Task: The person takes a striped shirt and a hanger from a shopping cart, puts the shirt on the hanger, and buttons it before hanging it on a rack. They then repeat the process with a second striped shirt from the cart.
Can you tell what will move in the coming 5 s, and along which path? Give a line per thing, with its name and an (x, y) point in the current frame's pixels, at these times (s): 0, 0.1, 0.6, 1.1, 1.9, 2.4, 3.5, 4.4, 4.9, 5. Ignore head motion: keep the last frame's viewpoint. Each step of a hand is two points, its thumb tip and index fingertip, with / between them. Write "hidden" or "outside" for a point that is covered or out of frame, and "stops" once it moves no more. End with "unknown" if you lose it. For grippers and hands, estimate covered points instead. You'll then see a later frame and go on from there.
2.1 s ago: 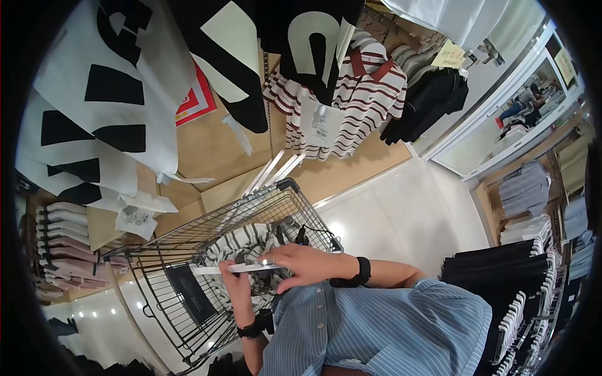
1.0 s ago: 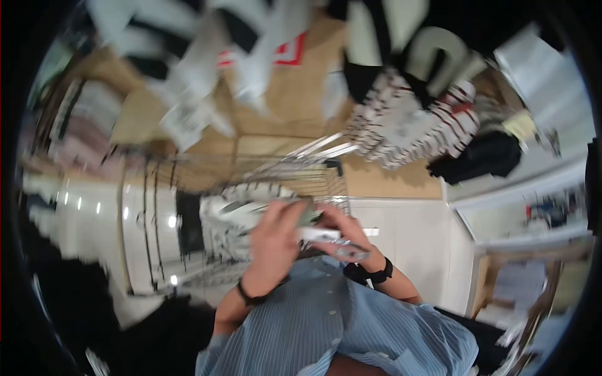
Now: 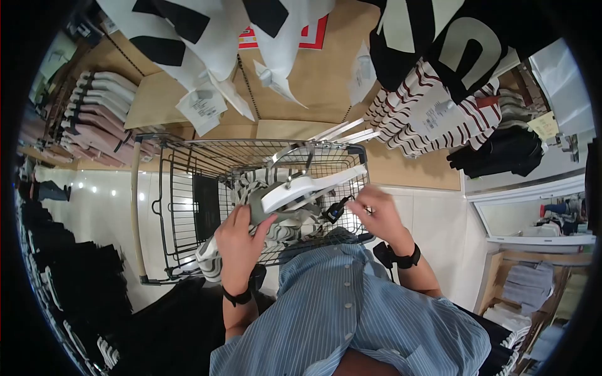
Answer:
green-striped white polo shirt: (252, 221) (254, 221) (280, 228) (300, 206) (307, 209) (298, 211) (358, 160) (511, 200) (507, 206) (503, 211)
white plastic hanger: (293, 191) (298, 194) (317, 265) (276, 209) (276, 210) (279, 202) (524, 166) (572, 237) (561, 218) (546, 202)
left hand: (274, 217)/(250, 212) (275, 223)/(251, 216) (290, 268)/(271, 241) (248, 226)/(237, 224) (239, 216)/(235, 205) (247, 206)/(244, 199) (272, 192)/(260, 174) (422, 247)/(421, 237) (432, 239)/(427, 224) (426, 232)/(420, 218)
right hand: (347, 216)/(352, 203) (334, 229)/(334, 214) (316, 219)/(313, 206) (364, 180)/(362, 187) (385, 161)/(384, 167) (333, 258)/(328, 243) (502, 210)/(515, 194) (550, 239)/(551, 235) (556, 238)/(558, 235) (549, 230)/(552, 225)

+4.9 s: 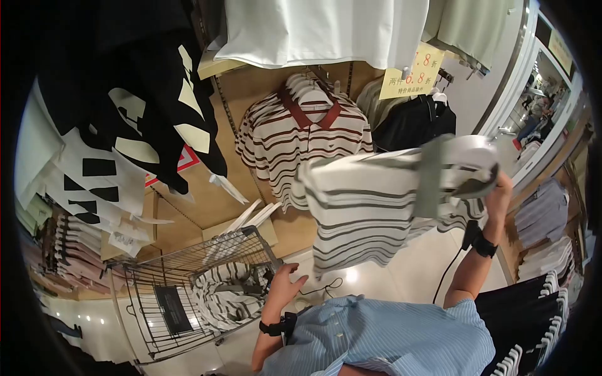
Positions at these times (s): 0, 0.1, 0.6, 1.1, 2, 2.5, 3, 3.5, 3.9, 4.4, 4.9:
green-striped white polo shirt: (376, 202) (366, 212) (339, 179) (325, 156) (319, 163) (325, 161) (331, 163) (328, 162) (326, 163) (338, 161) (343, 163)
white plastic hanger: (468, 150) (416, 159) (350, 119) (334, 117) stops
left hand: (306, 278)/(297, 267) (295, 274)/(287, 265) (277, 274)/(273, 272) (301, 235)/(288, 226) (322, 184)/(300, 179) (322, 180)/(317, 182) (328, 186)/(327, 186) (332, 185)/(330, 184) (331, 186)/(326, 186) (328, 167)/(324, 172) (333, 170)/(333, 174)
right hand: (483, 175)/(484, 170) (459, 179)/(458, 170) (396, 148)/(394, 139) (371, 135)/(366, 128) (326, 162)/(324, 167) (338, 181)/(335, 184) (337, 177)/(334, 183) (337, 180)/(337, 187) (348, 167)/(346, 172) (349, 173)/(347, 178) (343, 173)/(342, 177)

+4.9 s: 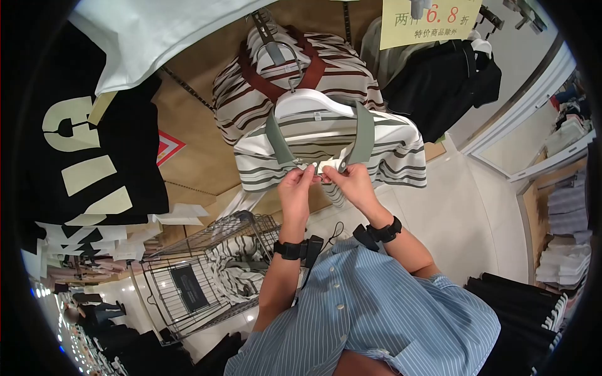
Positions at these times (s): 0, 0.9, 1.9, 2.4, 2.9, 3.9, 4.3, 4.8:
green-striped white polo shirt: (327, 153) (313, 154) (319, 156) (324, 160) (318, 159) (300, 129) (300, 119) (286, 150)
white plastic hanger: (306, 101) (306, 101) (306, 101) (306, 101) (306, 101) (284, 58) (292, 63) (288, 64)
left hand: (310, 166)/(312, 171) (322, 170)/(320, 170) (310, 156)/(307, 149) (313, 148)/(311, 146) (316, 154)/(314, 154) (279, 213)/(275, 206) (261, 254)/(258, 249) (245, 290)/(241, 291)
right hand: (326, 171)/(326, 174) (329, 164)/(327, 166) (343, 164)/(337, 155) (327, 160)/(327, 150) (327, 162)/(324, 148) (326, 69)/(328, 57) (328, 73)/(329, 63) (286, 164)/(286, 148)

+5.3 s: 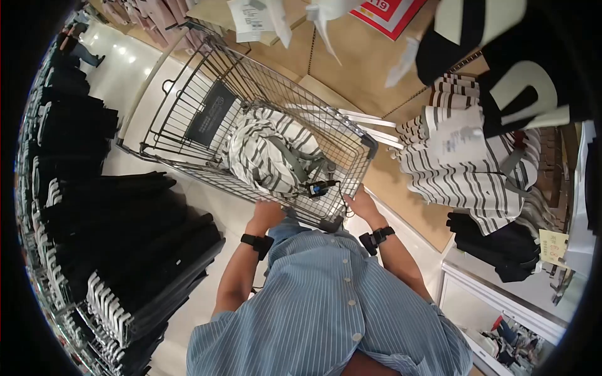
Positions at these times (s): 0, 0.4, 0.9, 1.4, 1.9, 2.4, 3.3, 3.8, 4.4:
green-striped white polo shirt: (273, 152) (273, 152) (269, 151) (270, 153) (263, 141) (268, 154) (280, 161) (289, 155) (287, 148)
left hand: (285, 216)/(277, 211) (279, 195)/(275, 190) (278, 181)/(271, 182) (281, 184)/(276, 186) (305, 164)/(306, 163) (289, 220)/(313, 214) (266, 170)/(285, 150) (285, 153)/(287, 118) (238, 117)/(252, 95)
right hand: (342, 196)/(358, 182) (347, 198)/(365, 185) (350, 194)/(363, 187) (351, 195)/(368, 185) (347, 195)/(365, 186) (325, 167)/(323, 151) (299, 170)/(291, 144) (310, 160)/(309, 142) (333, 151)/(339, 135)

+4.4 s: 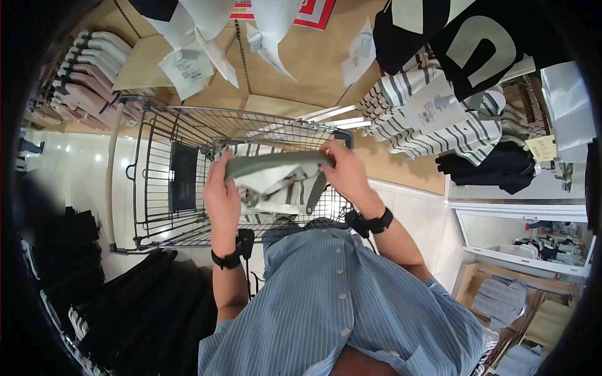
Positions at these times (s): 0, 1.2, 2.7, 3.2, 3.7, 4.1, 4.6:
green-striped white polo shirt: (277, 180) (263, 190) (286, 182) (275, 185) (245, 194) (246, 194) (247, 188)
white plastic hanger: (306, 120) (306, 120) (293, 183) (332, 167) (336, 199) (350, 190) (311, 174)
left hand: (225, 179)/(229, 152) (240, 194)/(236, 186) (282, 187)/(279, 172) (266, 179)/(250, 153) (312, 193)/(310, 175) (307, 203)/(295, 181) (277, 188)/(263, 177)
right hand: (325, 166)/(324, 149) (314, 171)/(315, 154) (320, 200)/(319, 184) (338, 185)/(342, 168) (323, 207)/(329, 165) (329, 199)/(334, 171) (301, 192)/(302, 172)

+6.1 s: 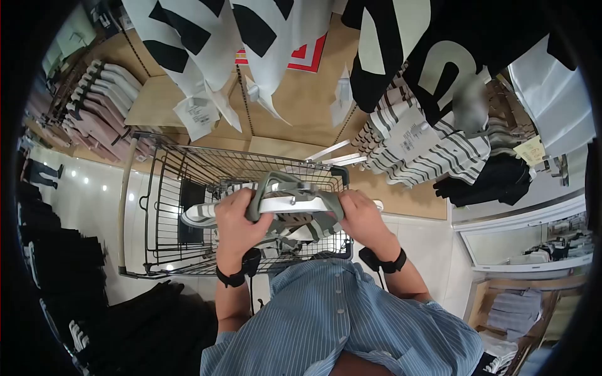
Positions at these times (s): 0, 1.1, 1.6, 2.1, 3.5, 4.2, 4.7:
green-striped white polo shirt: (277, 216) (412, 139) (496, 183) (491, 195) (447, 161) (452, 174) (453, 174)
white plastic hanger: (293, 203) hidden (580, 204) (507, 170) (472, 137) stops
left hand: (268, 210)/(256, 196) (284, 191)/(270, 180) (405, 241)/(405, 227) (413, 228)/(406, 217) (431, 192)/(418, 177) (445, 192)/(442, 192) (443, 200)/(440, 199)
right hand: (331, 213)/(337, 199) (559, 214)/(569, 199) (564, 214)/(569, 209) (516, 185)/(523, 178) (451, 171)/(449, 172) (450, 199)/(446, 202) (451, 202)/(449, 203)

